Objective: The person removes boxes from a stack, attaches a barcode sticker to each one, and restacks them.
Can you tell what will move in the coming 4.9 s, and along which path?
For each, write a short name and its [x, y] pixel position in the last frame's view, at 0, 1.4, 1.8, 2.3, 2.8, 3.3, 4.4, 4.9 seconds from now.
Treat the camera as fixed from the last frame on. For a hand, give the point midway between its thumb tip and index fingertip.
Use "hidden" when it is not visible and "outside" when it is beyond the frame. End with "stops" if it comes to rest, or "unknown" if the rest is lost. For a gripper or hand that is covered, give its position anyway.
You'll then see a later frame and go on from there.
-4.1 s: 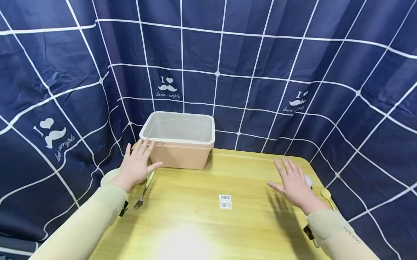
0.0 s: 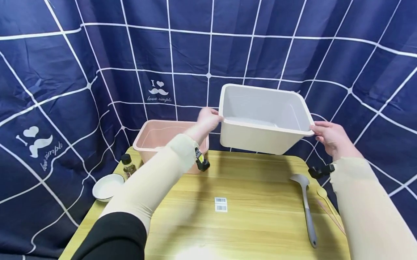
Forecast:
white plastic box: [263, 119] [254, 153] stops
barcode sticker: [221, 201] [221, 201] [221, 201] [221, 201] [220, 200] [218, 189] [214, 196] [218, 193]
barcode sticker: [221, 208] [221, 208] [221, 208] [221, 208] [220, 207] [218, 198] [214, 202] [215, 203]
light blue sticker backing sheet: [221, 204] [221, 204] [221, 204] [221, 204] [220, 204] [218, 193] [213, 200] [215, 198]
left hand: [228, 118] [224, 158] [213, 184] [218, 202] stops
right hand: [317, 125] [308, 148] [258, 175] [234, 203] [230, 202] [230, 192] [220, 198] [225, 194]

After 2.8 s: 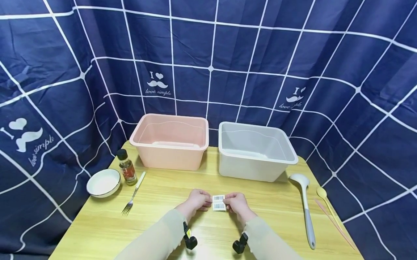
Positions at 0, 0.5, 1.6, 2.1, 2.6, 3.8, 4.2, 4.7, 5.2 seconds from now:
barcode sticker: [219, 199] [217, 188] [213, 195] [218, 192] [220, 186] [215, 187] [204, 186] [192, 186] [177, 185]
barcode sticker: [219, 207] [218, 197] [213, 202] [214, 203] [214, 201] [205, 203] [205, 203] [205, 203] hidden
light blue sticker backing sheet: [219, 203] [218, 192] [213, 199] [215, 198] [213, 195] [206, 198] stops
left hand: [218, 200] [220, 197] [220, 199] [218, 199] [216, 198] [217, 186] [213, 187] [194, 189] [177, 187]
right hand: [230, 202] [230, 191] [220, 197] [224, 193] [230, 186] [224, 187] [214, 191] [204, 182] [188, 183]

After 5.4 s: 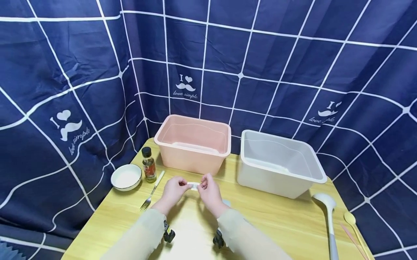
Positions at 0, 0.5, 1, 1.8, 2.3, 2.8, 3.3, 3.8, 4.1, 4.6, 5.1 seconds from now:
barcode sticker: [194, 186] [190, 170] [189, 162] stops
left hand: [196, 187] [194, 172] [193, 164] [194, 162] [192, 162] [191, 164] [191, 168] [193, 168] [195, 178] [215, 198] [225, 208]
right hand: [204, 185] [199, 172] [195, 168] [197, 168] [197, 168] [197, 169] [197, 171] [198, 171] [211, 178] [243, 203] [237, 213]

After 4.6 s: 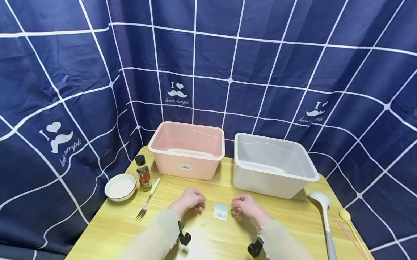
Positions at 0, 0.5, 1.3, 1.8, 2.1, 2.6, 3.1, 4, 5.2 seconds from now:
barcode sticker: [220, 215] [219, 214] [223, 211] [220, 198] [219, 200] [219, 202] [220, 203] [220, 208] [227, 203]
light blue sticker backing sheet: [221, 211] [220, 211] [222, 206] [219, 192] [217, 193] [216, 196] [216, 199] [217, 203] [210, 196]
left hand: [210, 202] [221, 212] [223, 208] [225, 199] [225, 200] [225, 203] [225, 205] [225, 208] [212, 200]
right hand: [238, 205] [233, 215] [235, 209] [227, 201] [224, 202] [225, 203] [225, 205] [227, 206] [239, 204]

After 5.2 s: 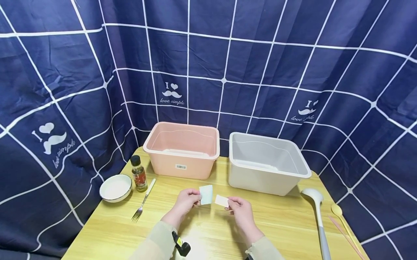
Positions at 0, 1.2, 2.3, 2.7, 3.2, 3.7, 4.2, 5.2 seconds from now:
barcode sticker: [222, 201] [225, 200] [224, 201] [231, 208] [248, 208] [260, 193] [267, 186] [266, 182]
light blue sticker backing sheet: [206, 194] hidden [203, 211] stops
left hand: [207, 199] [231, 206] [225, 203] [232, 213] [251, 213] [262, 198] [268, 188] [267, 184]
right hand: [234, 202] [232, 200] [235, 204] [243, 210] [259, 213] [270, 199] [277, 189] [275, 186]

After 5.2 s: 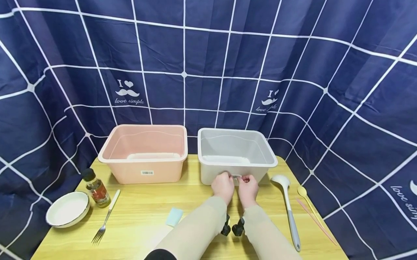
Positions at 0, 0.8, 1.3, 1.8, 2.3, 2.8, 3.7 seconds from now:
white plastic box: [235, 155] [235, 155] [235, 155] [235, 155] [235, 155] [236, 157] [247, 140]
barcode sticker: [237, 177] [237, 176] [236, 177] [236, 177] [236, 177] [236, 177] [248, 162]
left hand: [238, 179] [241, 182] [239, 183] [240, 185] [208, 180] [207, 160] [211, 140]
right hand: [246, 179] [249, 180] [248, 180] [247, 183] [279, 179] [280, 166] [306, 142]

